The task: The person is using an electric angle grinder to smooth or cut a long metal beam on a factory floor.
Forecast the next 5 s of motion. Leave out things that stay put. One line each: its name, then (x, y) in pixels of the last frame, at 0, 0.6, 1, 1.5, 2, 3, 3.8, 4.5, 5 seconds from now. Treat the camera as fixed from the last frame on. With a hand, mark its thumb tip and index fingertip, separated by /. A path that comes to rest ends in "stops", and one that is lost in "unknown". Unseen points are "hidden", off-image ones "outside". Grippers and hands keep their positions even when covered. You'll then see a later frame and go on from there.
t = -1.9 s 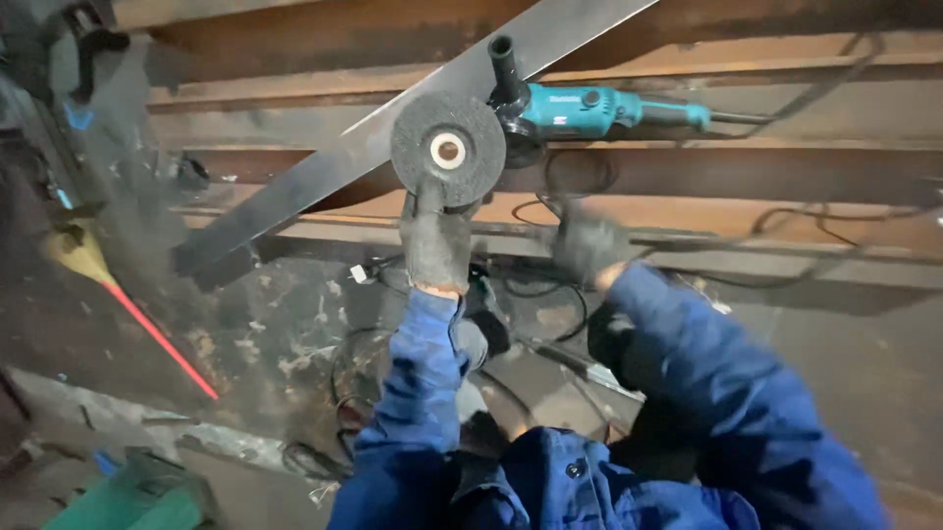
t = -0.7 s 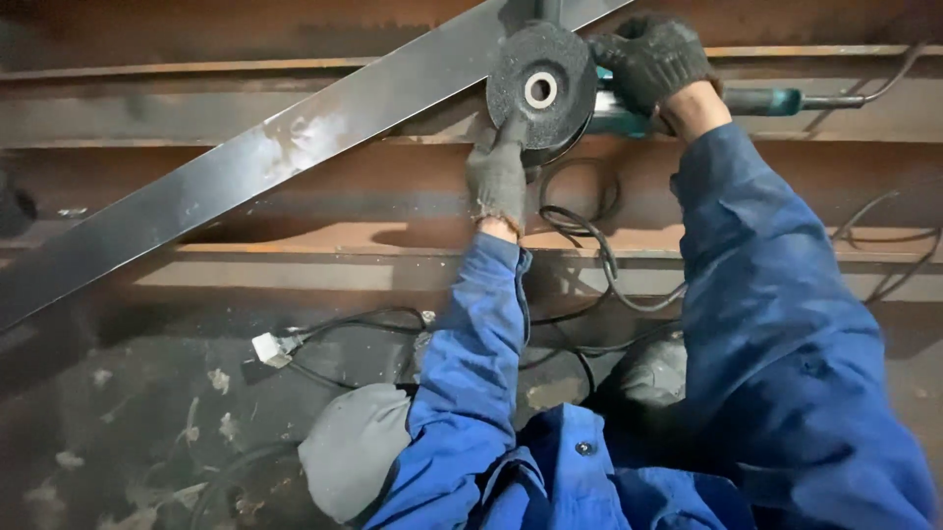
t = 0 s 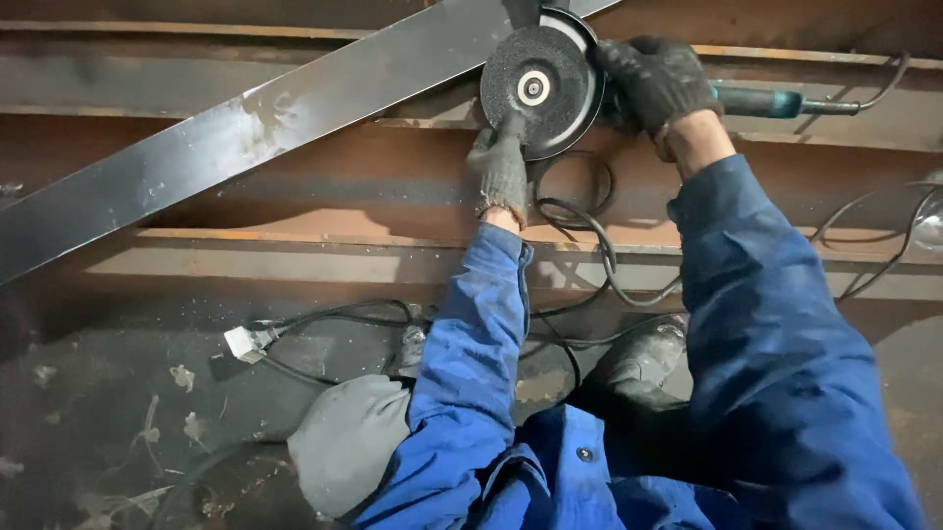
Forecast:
gray abrasive grinding disc: (533, 88) (532, 82) (517, 77) (526, 58) (504, 99) (484, 98) (466, 104) (503, 62) (471, 73)
round metal lock nut: hidden (576, 89) (520, 88) (523, 73) hidden hidden hidden (530, 72) hidden
left hand: (516, 113)/(511, 113) (513, 108)/(520, 115) (518, 110)/(513, 112) (510, 117)/(509, 111) (516, 123)/(522, 120) (494, 138)/(511, 139) (497, 150)/(502, 143) (448, 142)/(458, 140) (489, 126)/(499, 142)
right hand: (604, 53)/(618, 53) (577, 65)/(571, 39) (522, 79)/(515, 49) (530, 86)/(528, 56) (532, 137)/(523, 119) (521, 123)/(516, 104) (509, 132)/(501, 110) (534, 78)/(528, 56) (507, 103)/(501, 85)

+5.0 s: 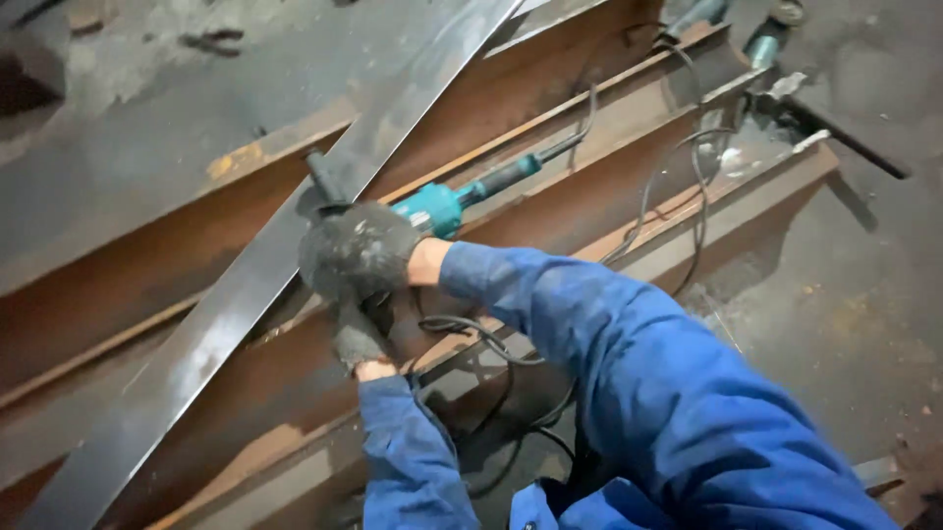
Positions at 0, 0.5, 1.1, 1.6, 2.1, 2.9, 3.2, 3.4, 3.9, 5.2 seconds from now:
gray abrasive grinding disc: (312, 253) (314, 270) (316, 264) (321, 267) (321, 268) (332, 256) (338, 258) (338, 259) (344, 261) (336, 256)
left hand: (347, 285)/(367, 288) (343, 299)/(364, 293) (332, 290)/(348, 292) (344, 296)/(350, 301) (342, 295)/(349, 300) (355, 285)/(359, 290) (348, 282)/(350, 277) stops
right hand: (335, 275)/(323, 264) (341, 282)/(336, 274) (348, 292)/(332, 283) (342, 285)/(335, 267) (343, 279)/(344, 256) (359, 270)/(349, 252) (368, 286)/(368, 276) (368, 291)/(369, 284) (370, 297)/(368, 286) (368, 292)/(362, 281)

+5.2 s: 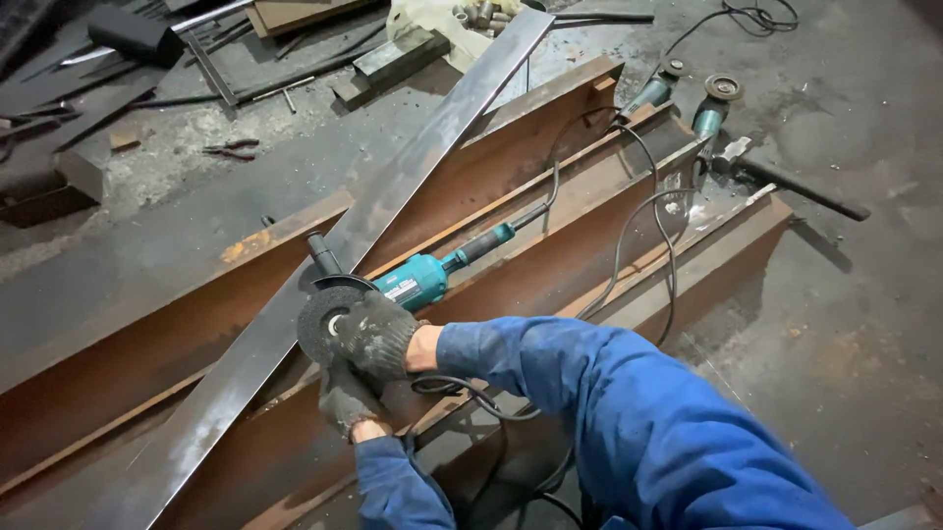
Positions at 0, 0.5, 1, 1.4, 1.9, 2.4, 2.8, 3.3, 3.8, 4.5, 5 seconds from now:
gray abrasive grinding disc: (326, 322) (332, 269) (308, 306) (305, 301) (310, 299) (309, 303) (311, 301) (317, 298) (327, 294) (320, 298) (316, 296)
round metal lock nut: (336, 324) (320, 322) (303, 320) stops
left hand: (336, 350)/(337, 346) (318, 372)/(323, 368) (320, 328)/(324, 322) (317, 325)/(328, 318) (323, 321)/(332, 318) (324, 323)/(333, 317) (324, 323)/(338, 317) (332, 322)/(341, 317) (330, 321)/(335, 317) (330, 322)/(339, 317) (322, 323)/(332, 321)
right hand: (355, 356)/(350, 345) (339, 297)/(327, 279) (301, 312)/(292, 304) (303, 318)/(298, 306) (315, 316)/(300, 310) (314, 322)/(296, 306) (324, 321)/(296, 300) (324, 318)/(295, 300) (322, 316)/(304, 292) stops

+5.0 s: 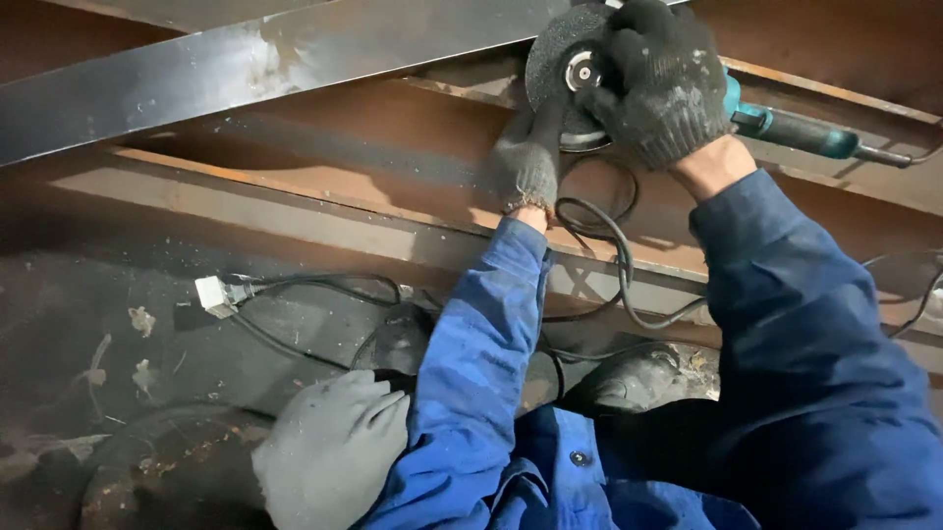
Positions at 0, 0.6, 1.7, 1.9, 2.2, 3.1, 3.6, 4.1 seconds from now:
gray abrasive grinding disc: (569, 63) (573, 66) (652, 78) hidden hidden hidden (600, 111) (704, 125)
round metal lock nut: (584, 72) (590, 74) (596, 114) hidden hidden hidden hidden (706, 125)
loose black power cable: (625, 255) (625, 255) (625, 255) (625, 255) (625, 255) (627, 223) (757, 195) (725, 246)
left hand: (553, 99)/(548, 105) (563, 102)/(554, 108) (604, 131)/(599, 130) (524, 135)/(521, 138) (473, 141)/(473, 148) (490, 89)/(508, 119) (624, 187)/(617, 156) (573, 242)/(554, 230)
right hand: (588, 92)/(602, 53) (581, 85)/(602, 56) (401, 146)/(408, 126) (356, 185)/(360, 164) (466, 182)/(468, 163) (605, 211)/(619, 196) (656, 208)/(640, 183) (621, 259)/(646, 194)

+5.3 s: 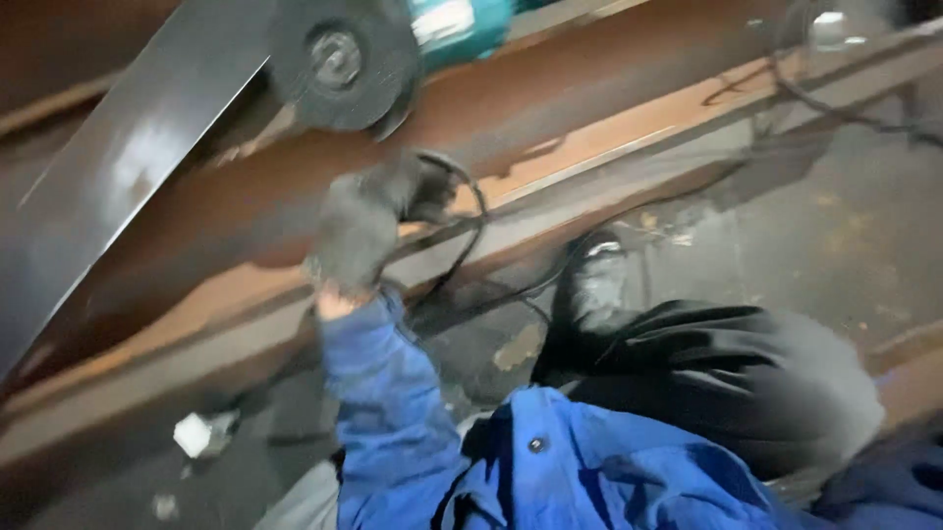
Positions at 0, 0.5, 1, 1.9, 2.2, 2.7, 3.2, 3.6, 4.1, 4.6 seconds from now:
gray abrasive grinding disc: (336, 59) (336, 59) (336, 59) (320, 78) hidden hidden hidden (370, 67) stops
teal angle grinder with side handle: (457, 24) (457, 24) (457, 24) (428, 41) outside (485, 54) stops
loose black power cable: (474, 213) (860, 250) outside stops
black grinder cord with plug: hidden hidden outside outside hidden outside outside (530, 58) (321, 41) hidden
left hand: (398, 144)/(422, 154) (398, 141)/(415, 143) (466, 128)/(471, 119) (305, 99)/(355, 103) outside outside outside (160, 32)/outside (252, 118)/(280, 89) unknown
right hand: (847, 333)/(842, 330) (919, 239)/(900, 235) (740, 153)/(767, 151) outside outside (325, 231)/(324, 174) (467, 44)/outside outside (320, 266)/(250, 210) outside

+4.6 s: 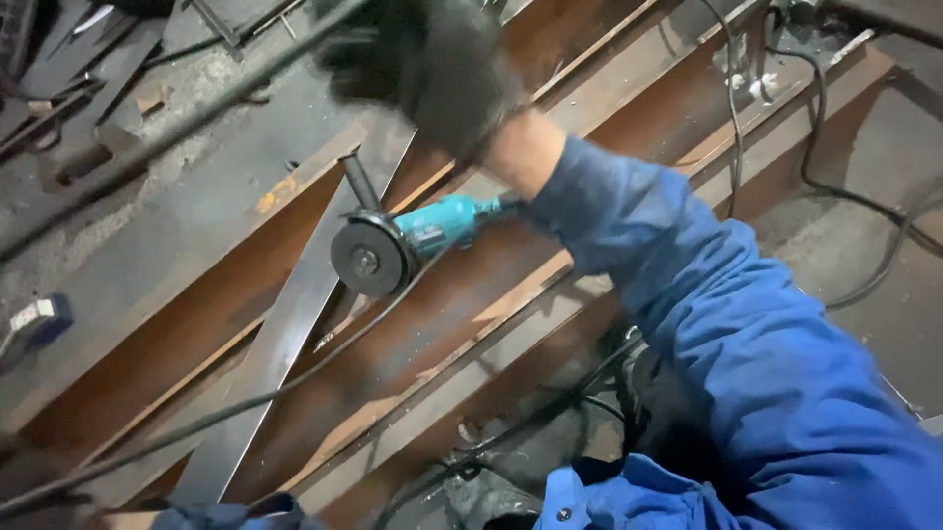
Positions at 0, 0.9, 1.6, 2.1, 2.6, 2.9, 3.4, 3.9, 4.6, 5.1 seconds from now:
black grinder cord with plug: (192, 125) (295, 386) outside (378, 517) (368, 506) (380, 492) outside outside outside (386, 517)
right hand: outside/(326, 12) (459, 409)/(411, 402) (455, 487)/(431, 498) (453, 488)/(429, 485) (448, 472)/(434, 452) (454, 452)/(440, 431) (412, 509)/(395, 491) outside/(360, 518) (372, 522)/(369, 502) (457, 344)/(418, 323)

